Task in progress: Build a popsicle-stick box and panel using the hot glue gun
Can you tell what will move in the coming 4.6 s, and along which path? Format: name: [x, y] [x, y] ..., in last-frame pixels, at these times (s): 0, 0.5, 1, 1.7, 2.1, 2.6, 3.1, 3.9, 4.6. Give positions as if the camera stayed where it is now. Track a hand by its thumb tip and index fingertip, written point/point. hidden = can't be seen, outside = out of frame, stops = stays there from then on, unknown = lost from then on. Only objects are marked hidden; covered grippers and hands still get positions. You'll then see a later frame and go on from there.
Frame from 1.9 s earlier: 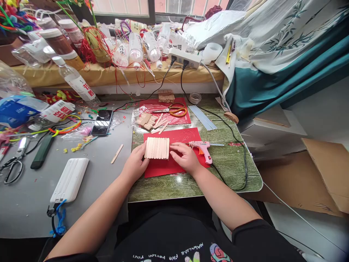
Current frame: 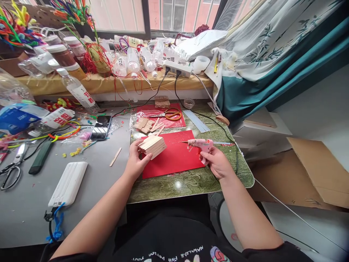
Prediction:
popsicle-stick box: [156, 149] [155, 148] [153, 147] [146, 149] [145, 150] [147, 152] [153, 156] stops
pink hot glue gun: [203, 146] [182, 157] [176, 159] [179, 152] [183, 150] [190, 150] [184, 157] [168, 171] [167, 158]
right hand: [200, 152]/[200, 150] [175, 162]/[173, 158] [169, 162]/[168, 157] [172, 156]/[170, 150] [177, 153]/[175, 154] [183, 153]/[182, 150] [178, 163]/[176, 163] [170, 177]/[172, 176] [164, 158]/[167, 166]

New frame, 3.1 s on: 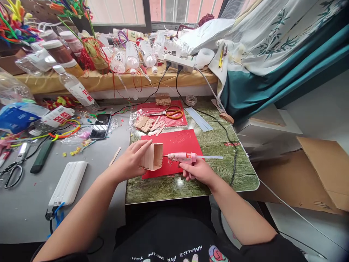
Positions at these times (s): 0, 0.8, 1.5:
pink hot glue gun: [184, 158] [167, 173] [166, 159]
left hand: [146, 166]/[152, 141] [149, 171]/[146, 159] [151, 169]/[147, 151]
right hand: [178, 164]/[176, 164] [169, 179]/[171, 178] [163, 160]/[166, 168]

